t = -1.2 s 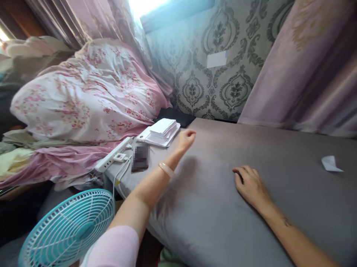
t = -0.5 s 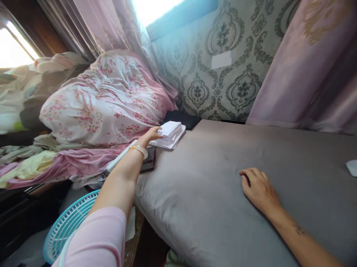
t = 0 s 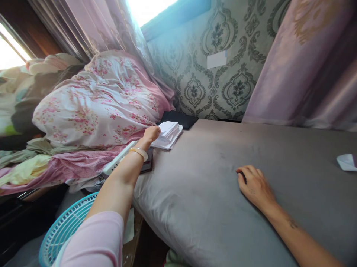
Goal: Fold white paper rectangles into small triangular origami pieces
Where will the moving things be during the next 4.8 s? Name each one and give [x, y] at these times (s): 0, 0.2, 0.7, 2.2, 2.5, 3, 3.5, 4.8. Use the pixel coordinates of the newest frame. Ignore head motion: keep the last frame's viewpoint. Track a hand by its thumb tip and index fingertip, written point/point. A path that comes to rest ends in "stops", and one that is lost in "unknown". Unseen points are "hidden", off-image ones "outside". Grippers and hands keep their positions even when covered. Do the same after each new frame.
white paper sheet: [167, 128] [168, 127] [172, 117] [246, 164] [241, 179] [245, 185] [242, 181] [244, 177]
left hand: [160, 133]/[161, 134] [162, 133]/[162, 133] [165, 120]/[166, 120] [225, 161]/[218, 150] [221, 160]/[224, 155] [224, 177]/[236, 181] [229, 182]/[233, 183] [232, 177]/[225, 176]
right hand: [240, 175]/[236, 172] [240, 175]/[237, 173] [240, 175]/[236, 173] [265, 164]/[261, 163] [256, 164]/[253, 167] [250, 169]/[248, 170] [269, 202]/[249, 193] [254, 185]/[261, 194]

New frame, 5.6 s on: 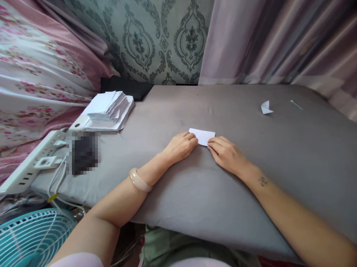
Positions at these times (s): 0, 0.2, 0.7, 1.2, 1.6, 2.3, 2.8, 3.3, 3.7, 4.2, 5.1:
left hand: [198, 143]/[195, 145] [200, 146]/[197, 144] [193, 142]/[197, 142] [194, 146]/[195, 146] [196, 147]/[195, 146] [196, 139]/[192, 145] [194, 139]/[191, 145] [193, 139]/[191, 145] [194, 140]/[192, 139] [189, 151]/[199, 144] [194, 145]/[192, 140]
right hand: [210, 147]/[205, 149] [209, 148]/[207, 151] [214, 149]/[208, 141] [213, 150]/[207, 146] [210, 146]/[208, 146] [208, 139]/[211, 145] [207, 139]/[212, 145] [206, 139]/[212, 145] [208, 139]/[214, 143] [196, 152]/[195, 140] [208, 145]/[210, 136]

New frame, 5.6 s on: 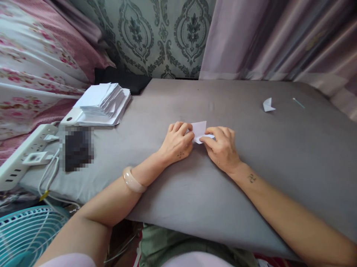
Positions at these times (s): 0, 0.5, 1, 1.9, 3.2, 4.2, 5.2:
left hand: [189, 140]/[193, 139] [190, 145]/[194, 143] [194, 143]/[194, 143] [194, 140]/[192, 143] [194, 140]/[192, 141] [195, 141]/[201, 136] [184, 137]/[187, 132]
right hand: [206, 139]/[201, 141] [207, 145]/[204, 143] [206, 139]/[206, 144] [206, 139]/[209, 142] [205, 138]/[209, 141] [200, 147]/[199, 141] [202, 141]/[196, 136]

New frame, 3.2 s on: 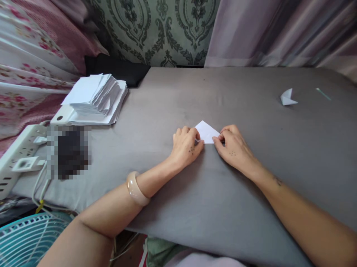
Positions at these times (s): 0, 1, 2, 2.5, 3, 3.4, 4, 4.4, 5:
left hand: [202, 141]/[199, 141] [203, 142]/[209, 135] [190, 138]/[194, 132] [193, 152]/[198, 145] [199, 145]/[204, 144] [204, 143]/[205, 144] [205, 137]/[203, 138] [204, 137]/[202, 138] [204, 136]/[200, 136]
right hand: [215, 138]/[218, 142] [209, 150]/[207, 141] [211, 143]/[204, 136] [210, 142]/[207, 137] [212, 144]/[208, 140] [221, 149]/[206, 147] [225, 152]/[208, 150] [227, 152]/[210, 149] [223, 151]/[206, 148]

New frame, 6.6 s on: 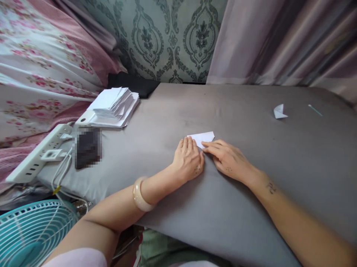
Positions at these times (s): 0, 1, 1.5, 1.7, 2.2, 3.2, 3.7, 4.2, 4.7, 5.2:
left hand: [202, 152]/[196, 141] [194, 138]/[194, 133] [193, 135]/[193, 135] [193, 135]/[193, 135] [195, 137]/[196, 136] [191, 141]/[196, 143] [192, 144]/[191, 146] [193, 140]/[191, 135] [196, 136]/[193, 134] [200, 138]/[197, 137]
right hand: [214, 154]/[202, 152] [202, 148]/[201, 152] [201, 144]/[205, 129] [201, 144]/[204, 128] [201, 145]/[203, 134] [210, 141]/[201, 141] [199, 147]/[197, 138] [210, 138]/[209, 139] [209, 137]/[207, 126] [206, 138]/[205, 138]

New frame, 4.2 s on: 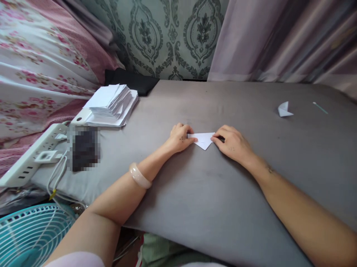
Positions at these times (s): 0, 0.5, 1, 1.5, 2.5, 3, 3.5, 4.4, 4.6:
left hand: [196, 139]/[193, 134] [199, 135]/[196, 133] [204, 138]/[201, 136] [198, 137]/[195, 139] [194, 138]/[190, 142] [195, 138]/[186, 143] stops
right hand: [213, 138]/[212, 138] [213, 137]/[210, 125] [211, 138]/[209, 138] [213, 138]/[211, 142] [213, 139]/[214, 145] unknown

